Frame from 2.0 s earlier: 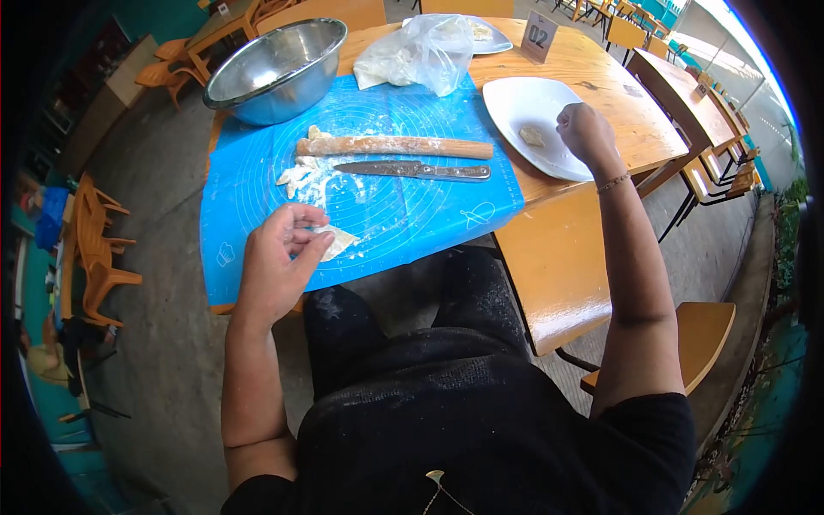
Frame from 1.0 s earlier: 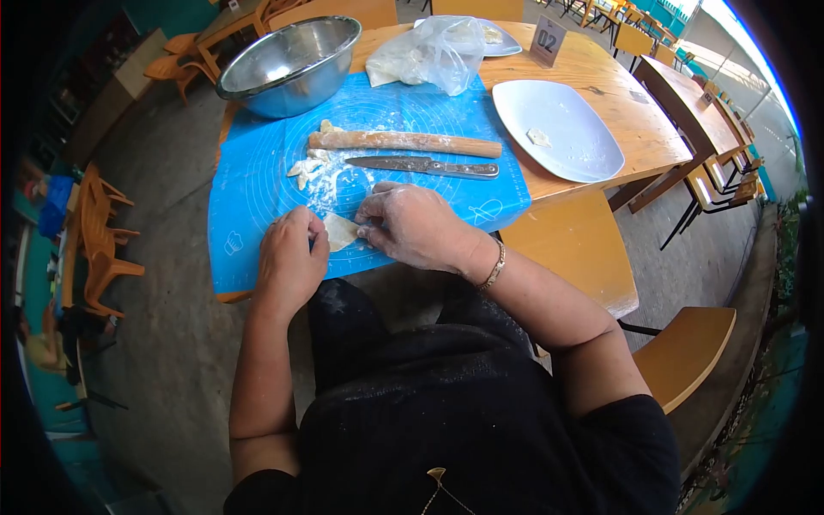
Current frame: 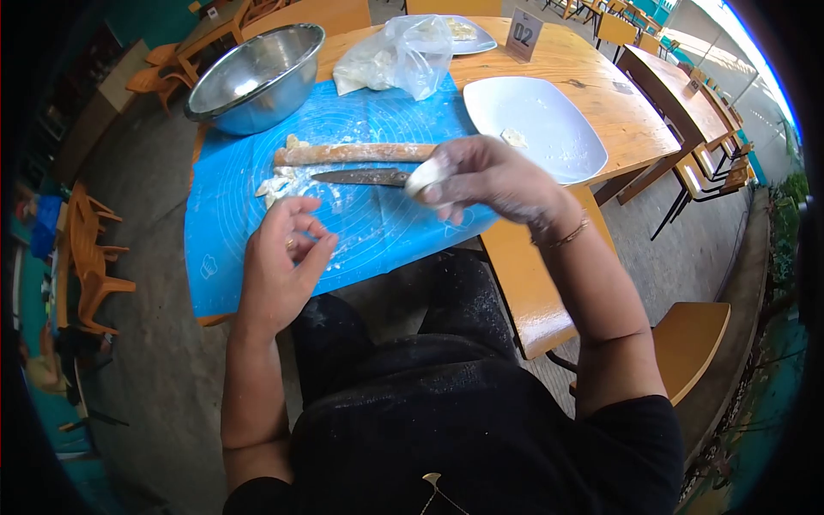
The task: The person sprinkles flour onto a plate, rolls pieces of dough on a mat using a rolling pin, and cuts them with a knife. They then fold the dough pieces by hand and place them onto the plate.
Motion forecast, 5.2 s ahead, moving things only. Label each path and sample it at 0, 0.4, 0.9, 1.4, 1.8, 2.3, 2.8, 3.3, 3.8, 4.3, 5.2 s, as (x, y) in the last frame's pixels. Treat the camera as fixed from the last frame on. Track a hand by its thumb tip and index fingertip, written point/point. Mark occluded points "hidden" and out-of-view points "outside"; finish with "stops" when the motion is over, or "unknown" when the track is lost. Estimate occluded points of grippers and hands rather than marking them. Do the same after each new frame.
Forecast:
flat triangular dough piece: (426, 178) (512, 101) (494, 121) (511, 102) (511, 100) (490, 122) stops
small flat angular dough piece: (514, 138) (514, 138) (514, 138) (514, 138) (514, 138) (514, 138) (514, 140) (512, 130) (537, 118) (532, 111) (506, 135)
left hand: (332, 238)/(322, 207) (287, 244)/(277, 233) (288, 245)/(284, 235) (289, 249)/(283, 237) (289, 250)/(284, 237) (293, 251)/(283, 239) (292, 248)/(287, 233) (292, 248)/(286, 234) (292, 248)/(286, 235) (284, 226)/(281, 212) (401, 183)/(392, 167)
right hand: (428, 188)/(422, 181) (512, 108)/(512, 103) (505, 111)/(505, 105) (520, 87)/(508, 77) (515, 88)/(502, 81) (522, 117)/(517, 111) (524, 132)/(522, 130) (522, 123)/(523, 123) (537, 102)/(533, 101) (524, 99)/(512, 87) (502, 112)/(483, 87)

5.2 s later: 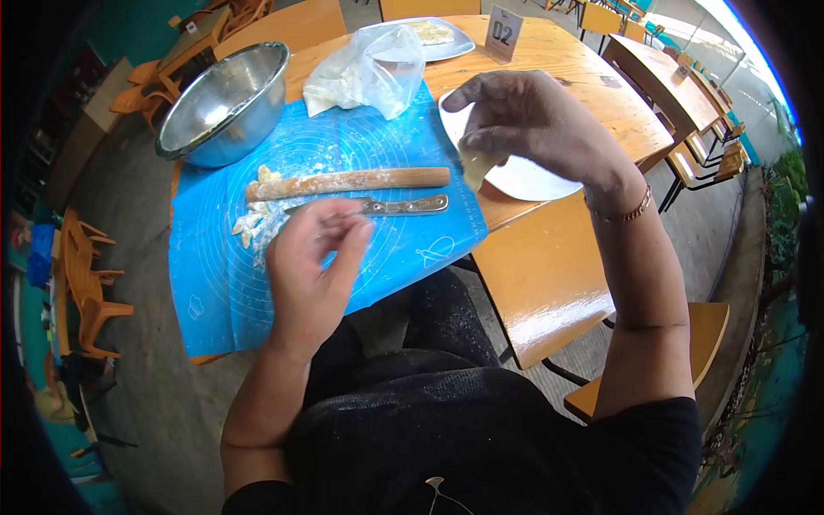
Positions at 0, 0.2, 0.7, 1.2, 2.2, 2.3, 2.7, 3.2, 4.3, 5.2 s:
wooden rolling pin: (349, 182) (349, 182) (349, 182) (349, 182) (333, 181) (330, 178) (327, 165) (344, 148) (338, 171) (353, 235)
metal kitchen knife: (372, 207) (372, 207) (372, 207) (372, 207) (372, 207) (372, 207) (331, 218) (340, 164) (283, 216) (283, 216)
small flat angular dough piece: (479, 164) (526, 131) (497, 140) (483, 155) stops
larger pale dough piece: (246, 225) (246, 225) (246, 225) (246, 225) (246, 225) (246, 225) (248, 218) (257, 219) (291, 234) (282, 276)
left hand: (367, 226)/(357, 208) (286, 250)/(278, 242) (270, 268)/(265, 265) (272, 266)/(267, 264) (227, 237)/(223, 231) (232, 233)/(225, 221) (249, 229)/(236, 215) (259, 224)/(245, 222) (312, 230)/(297, 219) (277, 249)/(270, 244)
right hand: (474, 137)/(452, 108) (515, 116)/(504, 95) (509, 115)/(496, 102) (495, 106)/(488, 102) (365, 176)/(359, 160) (352, 180)/(347, 170) (346, 191)/(347, 181) (349, 194)/(363, 182) (353, 210)/(359, 191) (347, 255)/(348, 238)

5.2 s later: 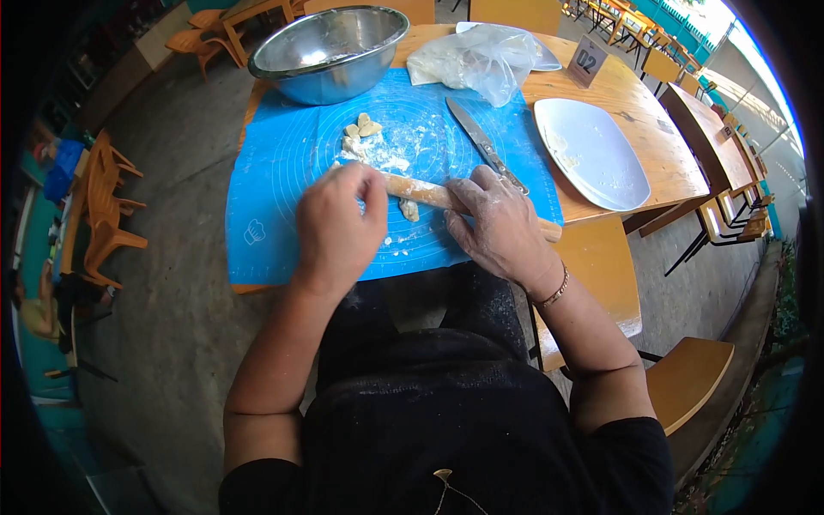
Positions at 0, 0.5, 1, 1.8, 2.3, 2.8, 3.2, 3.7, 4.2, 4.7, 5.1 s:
wooden rolling pin: (445, 198) (433, 201) (431, 209) (421, 193) (409, 171) (411, 158) (417, 178) (414, 206) (408, 230) (408, 249) (415, 208)
left hand: (388, 185)/(378, 180) (417, 178)/(401, 148) (400, 191)/(395, 156) (395, 167)/(379, 145) (397, 136)/(371, 113) (389, 165)/(383, 143) (381, 187)/(374, 168) (404, 164)/(378, 130) (396, 212)/(370, 161) (393, 265)/(381, 203) (375, 230)/(378, 204)
right hand: (455, 209)/(459, 194) (437, 209)/(436, 176) (426, 223)/(438, 170) (411, 181)/(426, 141) (402, 129)/(422, 96) (408, 105)/(427, 109) (417, 136)/(437, 135) (412, 180)/(431, 135) (413, 227)/(441, 167) (432, 277)/(438, 207) (485, 197)/(458, 182)

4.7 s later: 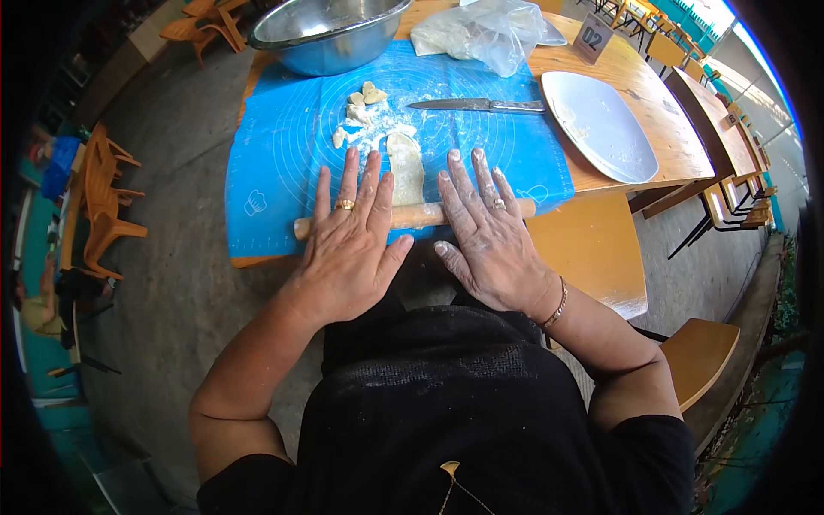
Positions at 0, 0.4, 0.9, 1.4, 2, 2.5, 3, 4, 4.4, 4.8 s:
wooden rolling pin: (416, 216) (423, 173) (535, 83) (538, 86) (530, 111) (427, 158) (408, 172) (395, 163) (394, 168) (394, 183)
larger pale dough piece: (406, 173) (406, 173) (407, 185) (416, 186) (433, 175) (378, 180) stops
left hand: (402, 229)/(389, 165) (384, 190)/(387, 164) (400, 133)/(407, 116) (419, 147)/(412, 141) (398, 152)/(392, 149) (297, 150)/(291, 144) (372, 146)/(344, 112) (369, 136)/(332, 107) (371, 159)/(330, 124) (376, 198)/(330, 146)
right hand: (443, 243)/(449, 168) (499, 158)/(471, 141) (590, 130)/(581, 117) (595, 147)/(583, 127) (581, 168)/(570, 150) (494, 163)/(478, 146) (422, 165)/(439, 122) (405, 145)/(437, 98) (405, 168)/(431, 108) (415, 195)/(441, 129)

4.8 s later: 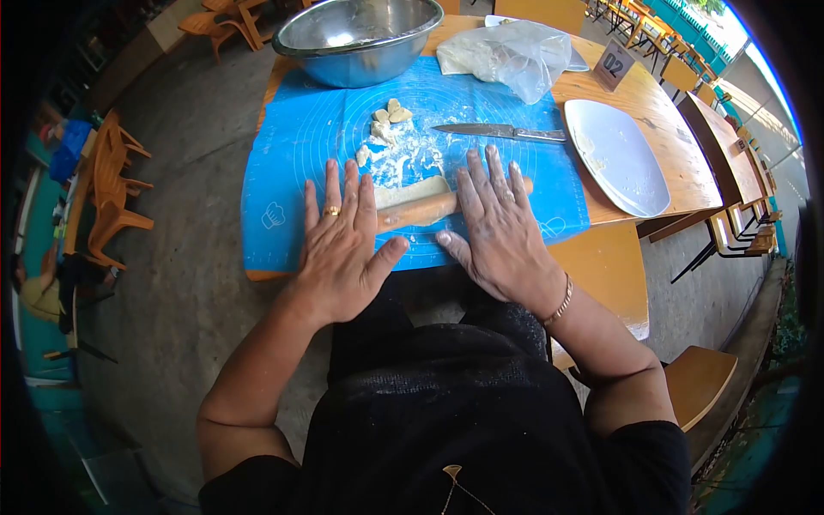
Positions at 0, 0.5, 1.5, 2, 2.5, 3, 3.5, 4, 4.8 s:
wooden rolling pin: (420, 210) (420, 206) (422, 245) (405, 206) (397, 171) (412, 168) (430, 198) (431, 160) (399, 223)
left hand: (403, 227)/(356, 166) (391, 202)/(353, 160) (367, 263)/(361, 212) (374, 228)/(344, 173) (365, 147)/(324, 118) (368, 186)/(364, 166) (417, 166)/(381, 107) (398, 133)/(378, 98) (367, 242)/(350, 204)
right hand: (439, 223)/(468, 158) (435, 208)/(458, 154) (473, 257)/(448, 219) (462, 209)/(444, 179) (424, 137)/(448, 102) (477, 178)/(473, 158) (457, 181)/(480, 129) (469, 120)/(483, 98) (456, 230)/(454, 203)

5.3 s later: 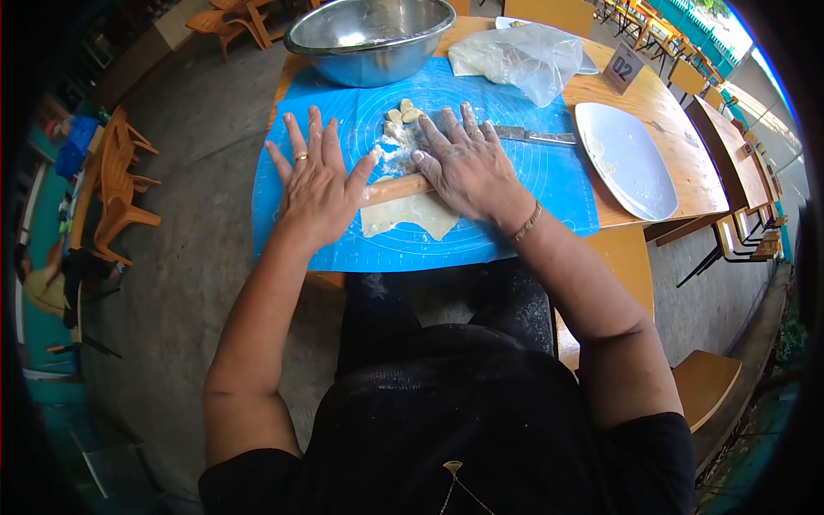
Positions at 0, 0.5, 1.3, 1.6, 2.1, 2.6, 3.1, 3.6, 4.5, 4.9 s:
wooden rolling pin: (393, 189) (404, 169) (432, 212) (419, 183) (431, 233) (426, 210) (428, 204) (437, 209) (441, 218) (553, 159)
left hand: (371, 157)/(325, 118) (356, 150)/(338, 139) (402, 202)/(367, 142) (394, 143)/(352, 103) (410, 239)/(360, 180) unknown
right hand: (416, 152)/(428, 113) (434, 128)/(445, 107) (478, 215)/(494, 169) (455, 150)/(473, 116) (472, 250)/(502, 191) (468, 203)/(494, 157) (462, 180)/(487, 135) (471, 193)/(497, 137) (483, 228)/(492, 189) (602, 196)/(611, 179)

